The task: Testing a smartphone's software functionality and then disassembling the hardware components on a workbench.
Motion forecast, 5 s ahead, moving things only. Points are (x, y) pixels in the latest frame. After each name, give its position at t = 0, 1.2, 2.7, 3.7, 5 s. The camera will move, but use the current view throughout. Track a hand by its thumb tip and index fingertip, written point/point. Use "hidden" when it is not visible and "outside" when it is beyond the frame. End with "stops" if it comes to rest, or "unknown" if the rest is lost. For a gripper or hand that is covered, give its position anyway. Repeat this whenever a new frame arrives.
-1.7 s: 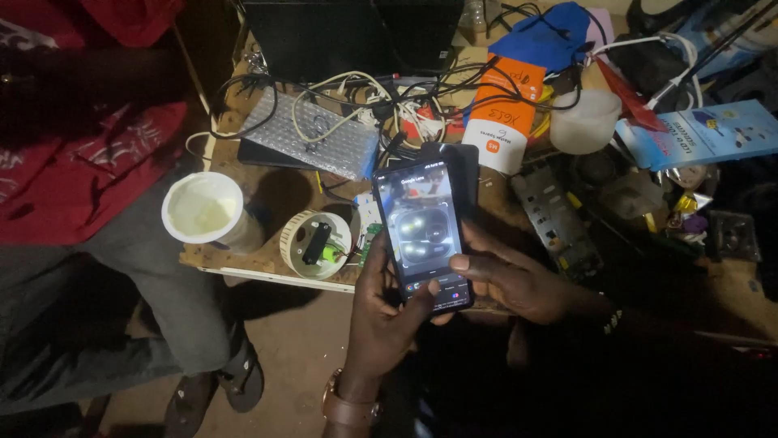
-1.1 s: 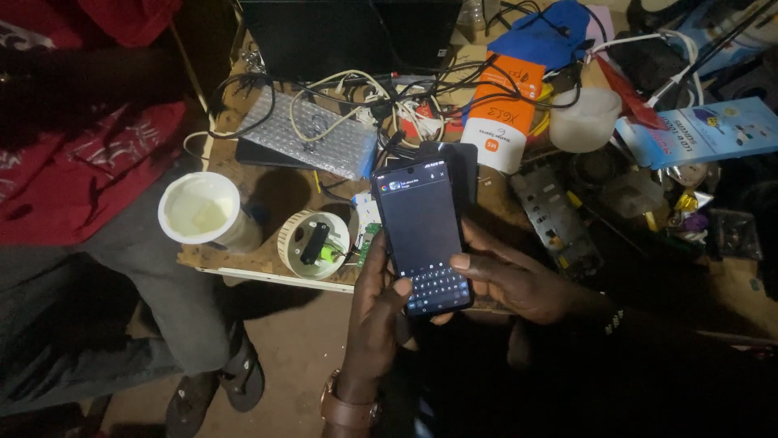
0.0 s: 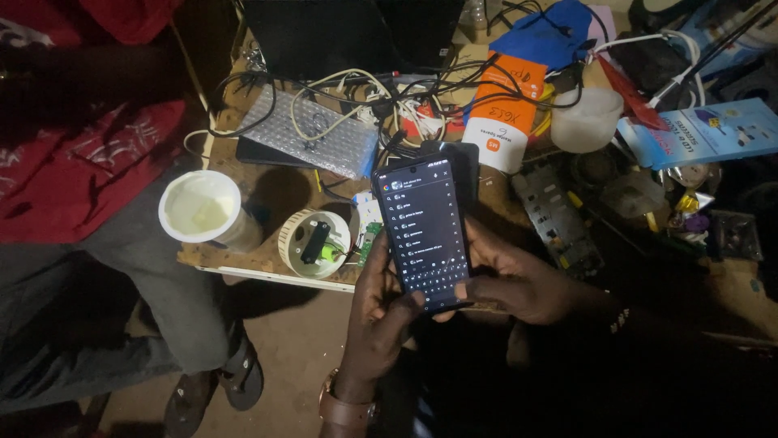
right hand: (454, 292)/(424, 214) (453, 294)/(427, 213) (445, 295)/(427, 211) (454, 274)/(428, 220) (453, 283)/(424, 220)

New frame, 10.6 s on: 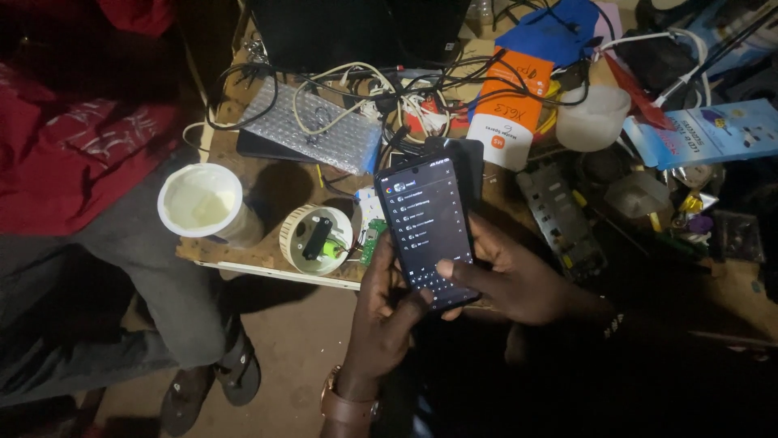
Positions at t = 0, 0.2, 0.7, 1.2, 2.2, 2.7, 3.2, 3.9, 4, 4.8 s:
left hand: (430, 287)/(410, 219) (423, 286)/(405, 217) (421, 287)/(411, 218) (421, 287)/(405, 213) (421, 288)/(408, 213) (422, 288)/(411, 214) (420, 287)/(408, 216) (403, 279)/(412, 216) stops
right hand: (441, 269)/(425, 224) (458, 275)/(436, 220) (460, 302)/(432, 224) stops

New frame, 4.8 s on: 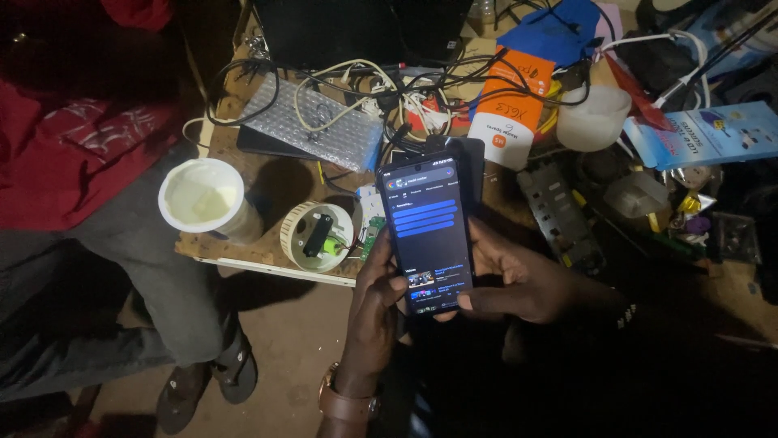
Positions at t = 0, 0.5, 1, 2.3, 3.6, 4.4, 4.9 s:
right hand: (459, 302)/(425, 225) (459, 302)/(425, 221) (471, 263)/(428, 222) (469, 266)/(428, 221) (464, 280)/(434, 228) stops

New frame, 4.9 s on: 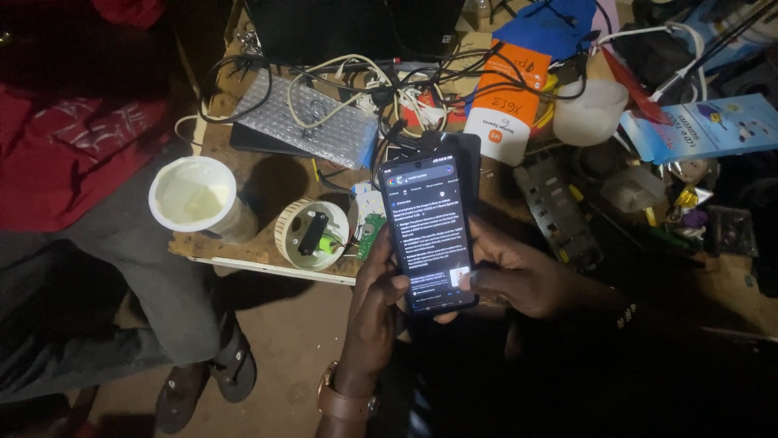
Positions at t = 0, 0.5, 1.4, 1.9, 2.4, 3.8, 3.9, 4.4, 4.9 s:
black smartphone with lit screen: (428, 236) (427, 236) (427, 236) (428, 235) (429, 235) (543, 346) (540, 344) stops
left hand: (406, 274)/(416, 216) (409, 274)/(417, 216) (405, 275)/(415, 215) (406, 274)/(415, 213) (409, 274)/(416, 212) (507, 351)/(515, 305) stops
right hand: (460, 282)/(427, 224) (456, 258)/(423, 225) (454, 275)/(427, 220) (454, 264)/(426, 221) (461, 284)/(425, 234) (572, 363)/(526, 328) (566, 358)/(524, 320) (575, 369)/(532, 332) (564, 368)/(528, 336)

